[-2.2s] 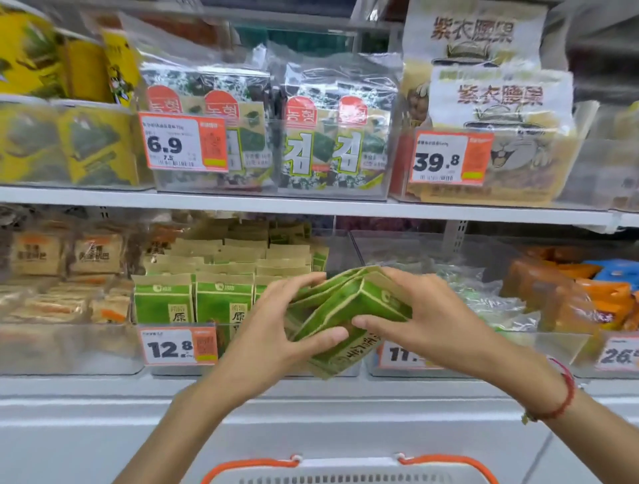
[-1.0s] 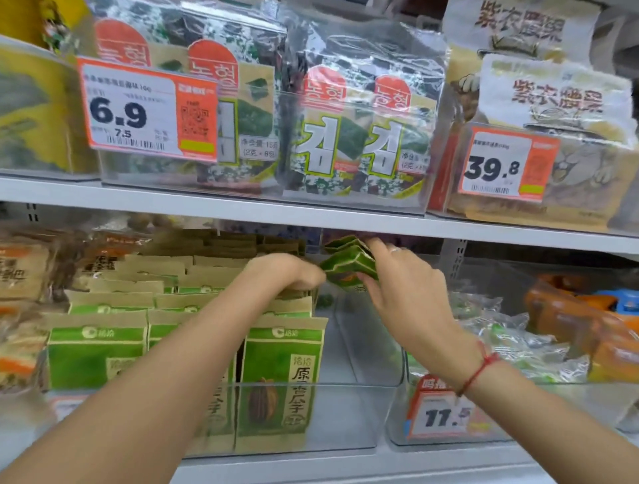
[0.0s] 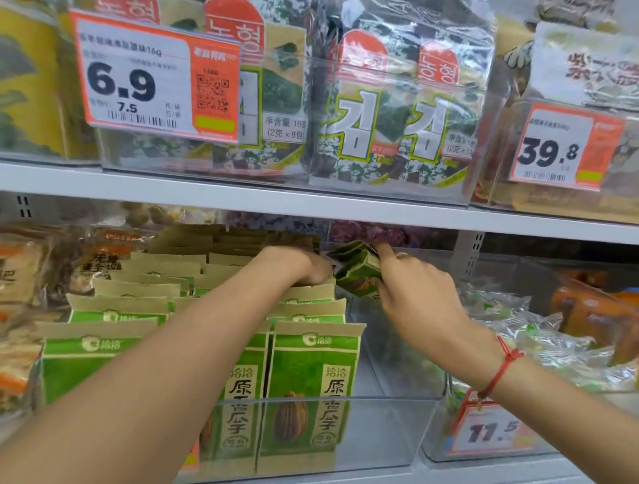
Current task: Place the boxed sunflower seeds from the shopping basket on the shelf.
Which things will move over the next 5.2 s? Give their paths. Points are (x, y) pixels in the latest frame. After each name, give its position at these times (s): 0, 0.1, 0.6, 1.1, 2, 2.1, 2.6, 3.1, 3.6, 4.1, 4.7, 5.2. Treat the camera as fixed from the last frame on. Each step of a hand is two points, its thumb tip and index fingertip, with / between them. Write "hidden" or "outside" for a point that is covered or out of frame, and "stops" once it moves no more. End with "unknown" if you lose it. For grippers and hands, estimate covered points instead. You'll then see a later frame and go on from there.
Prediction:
bunch of green sunflower seed packs: (357, 269) (356, 269) (357, 276) (345, 274) (334, 299) (334, 306) (334, 310) (342, 294) (341, 299) (336, 292) stops
left hand: (322, 260)/(311, 257) (324, 264)/(310, 263) (322, 266)/(314, 256) (313, 258)/(300, 266) (326, 365)/(304, 255) (331, 370)/(313, 259) (334, 370)/(316, 272) (334, 365)/(313, 271) (337, 365)/(314, 269) (362, 444)/(372, 414) outside outside
right hand: (381, 274)/(376, 248) (387, 279)/(375, 249) (346, 272)/(340, 256) (373, 255)/(364, 216) (327, 272)/(313, 272) (327, 274)/(311, 277) (338, 282)/(333, 289) (365, 256)/(353, 231) (367, 273)/(350, 243) (443, 483)/(418, 449) outside outside

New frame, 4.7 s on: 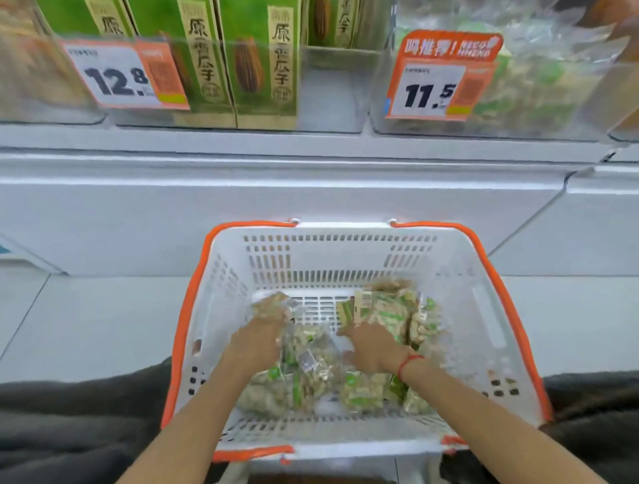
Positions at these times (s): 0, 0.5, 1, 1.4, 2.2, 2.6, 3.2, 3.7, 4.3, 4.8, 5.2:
green sunflower seed pack: (346, 313) (346, 313) (354, 309) (333, 276) (296, 296) (299, 296) (324, 236) (310, 241) (358, 16) outside outside
green sunflower seed pack: hidden hidden hidden hidden (354, 322) (380, 301) (374, 186) (323, 242) (350, 147) outside (420, 15)
left hand: (277, 338)/(288, 319) (331, 354)/(333, 327) (306, 310)/(309, 306) (339, 283)/(302, 264) (306, 320)/(294, 298) (297, 310)/(295, 306) (300, 214)/(303, 227) (252, 179)/(321, 216) (381, 57)/(365, 21) outside outside
right hand: (343, 346)/(340, 330) (358, 323)/(357, 303) (367, 294)/(373, 300) (351, 258)/(344, 256) (359, 315)/(351, 305) (379, 287)/(387, 289) (427, 140)/(431, 138) (379, 255)/(375, 261) (350, 105)/outside outside outside

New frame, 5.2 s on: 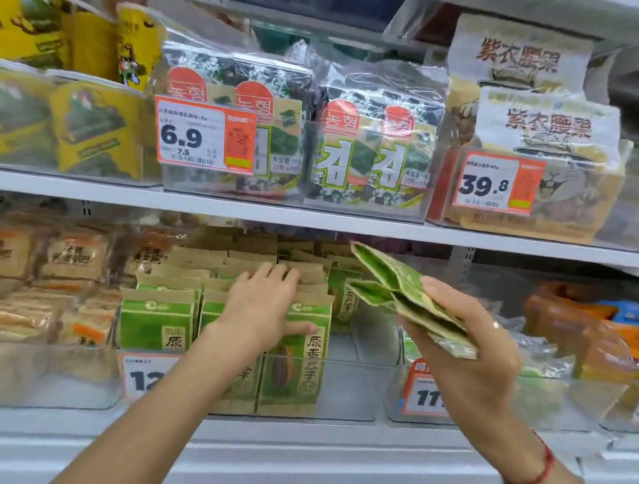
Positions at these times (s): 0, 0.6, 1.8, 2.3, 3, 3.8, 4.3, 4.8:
green sunflower seed pack: (404, 279) (368, 278) hidden hidden hidden hidden hidden hidden
green sunflower seed pack: (404, 304) (376, 292) (346, 299) (340, 312) stops
left hand: (323, 324)/(304, 268) (326, 323)/(308, 269) (329, 326)/(309, 265) (346, 457)/(352, 439) outside outside outside outside
right hand: (403, 316)/(427, 288) (363, 306)/(383, 290) (362, 290)/(354, 255) outside/(379, 478) outside outside outside outside

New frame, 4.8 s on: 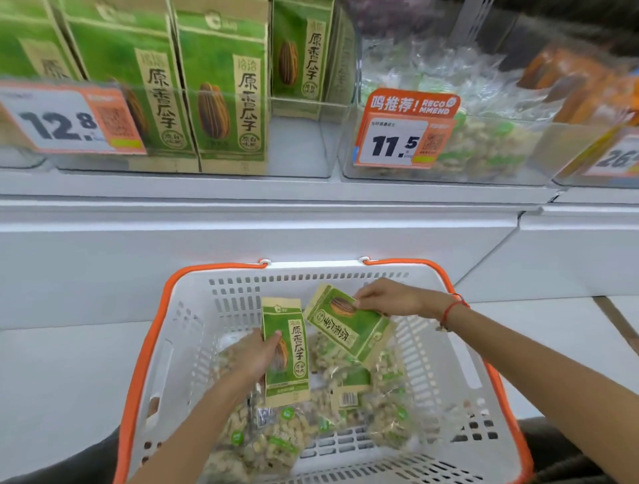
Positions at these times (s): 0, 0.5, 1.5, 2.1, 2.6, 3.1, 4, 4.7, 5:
green sunflower seed pack: (285, 351) (317, 369) (339, 219) outside outside (302, 49) (300, 31) (304, 53) (304, 53)
green sunflower seed pack: (348, 324) (379, 340) (355, 225) outside (299, 23) (318, 74) (305, 70) (301, 116) (301, 116)
left hand: (278, 328)/(282, 337) (324, 309)/(336, 331) (360, 237)/(343, 190) (280, 34)/outside (269, 43)/outside (270, 48)/outside (258, 91)/outside (293, 327)/(298, 310) (311, 383)/(295, 388)
right hand: (355, 304)/(357, 315) (376, 313)/(368, 320) (359, 195)/(374, 129) outside outside (306, 63)/outside (293, 51)/outside (358, 336)/(348, 332) (348, 374)/(347, 330)

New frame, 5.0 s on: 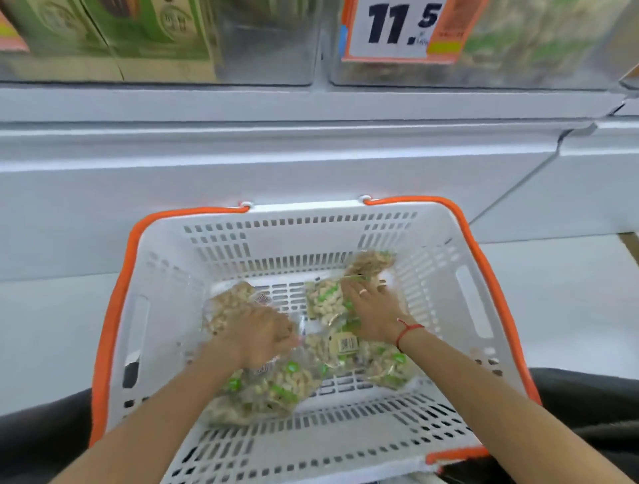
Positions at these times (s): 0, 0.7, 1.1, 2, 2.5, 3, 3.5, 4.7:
green sunflower seed pack: (343, 346) (346, 345) (325, 305) (267, 314) (245, 289) (244, 307) (217, 295) hidden
green sunflower seed pack: hidden (350, 290) (347, 291) (339, 292) (338, 298) (344, 264) (301, 269) hidden
clear bag of peanuts: (327, 299) (285, 298) (285, 298) (285, 298) (285, 298) (285, 298) (285, 298) hidden
left hand: (304, 334)/(289, 338) (271, 338)/(297, 310) (303, 314)/(315, 262) (251, 294)/(250, 319) (243, 278)/(250, 295) (260, 257)/(269, 263) (250, 246)/(251, 220) unknown
right hand: (345, 322)/(345, 277) (368, 337)/(354, 312) (331, 288)/(367, 301) (368, 309)/(358, 282) (326, 304)/(331, 294) (351, 299)/(335, 280) (295, 261)/(284, 260) unknown

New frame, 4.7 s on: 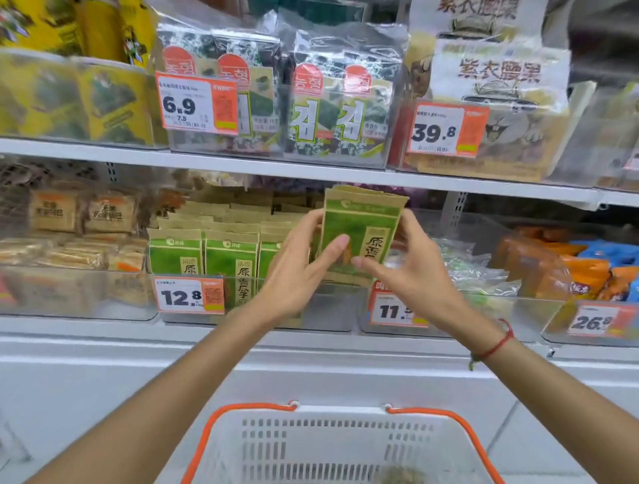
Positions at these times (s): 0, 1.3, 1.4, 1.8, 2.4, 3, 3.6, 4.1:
green sunflower seed pack: (359, 237) (329, 275) (329, 274) (336, 261) (324, 265) (329, 272) (329, 266) (327, 259)
left hand: (349, 231)/(342, 212) (327, 239)/(321, 209) (325, 250)/(323, 209) (323, 257)/(319, 220) (328, 243)/(302, 199) (303, 269)/(290, 207) stops
right hand: (351, 257)/(371, 215) (343, 228)/(341, 227) (340, 230)/(340, 229) (334, 241)/(337, 219) (331, 258)/(331, 214) (328, 280)/(328, 219) (333, 260)/(323, 221) (330, 263)/(320, 202)

